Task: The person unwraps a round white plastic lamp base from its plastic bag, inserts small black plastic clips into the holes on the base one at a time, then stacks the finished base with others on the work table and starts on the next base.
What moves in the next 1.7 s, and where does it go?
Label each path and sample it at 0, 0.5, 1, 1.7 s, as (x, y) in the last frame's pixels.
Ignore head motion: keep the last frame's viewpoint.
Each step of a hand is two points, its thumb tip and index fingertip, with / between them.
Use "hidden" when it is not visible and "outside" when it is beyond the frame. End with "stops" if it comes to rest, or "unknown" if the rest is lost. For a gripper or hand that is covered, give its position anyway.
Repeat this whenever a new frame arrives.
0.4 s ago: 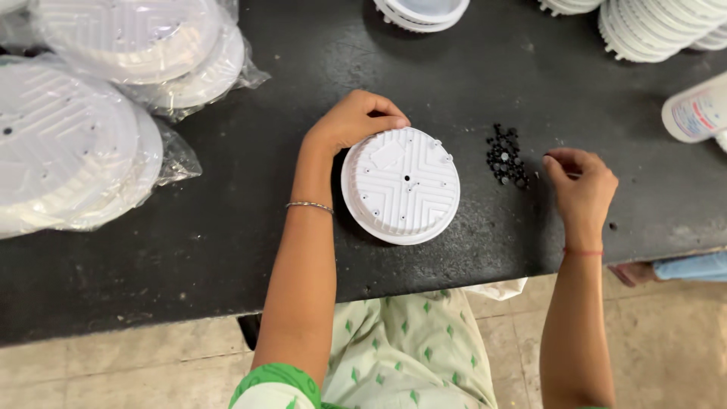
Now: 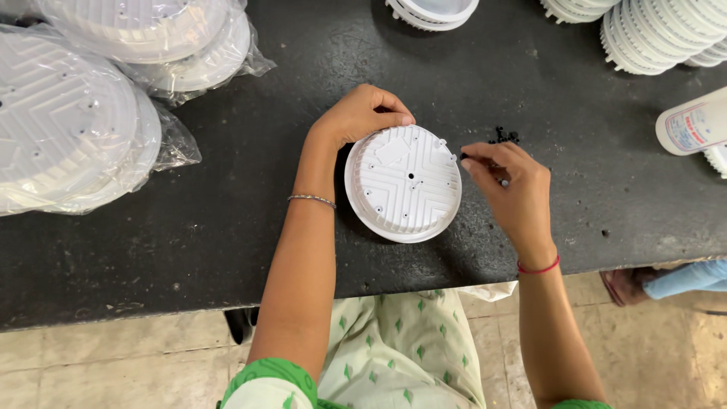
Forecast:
small black plastic clip: (463, 157) (414, 175) stops
right hand: (466, 161)/(470, 147) (420, 180)/(416, 168) (419, 179)/(415, 167) (435, 191)/(414, 176)

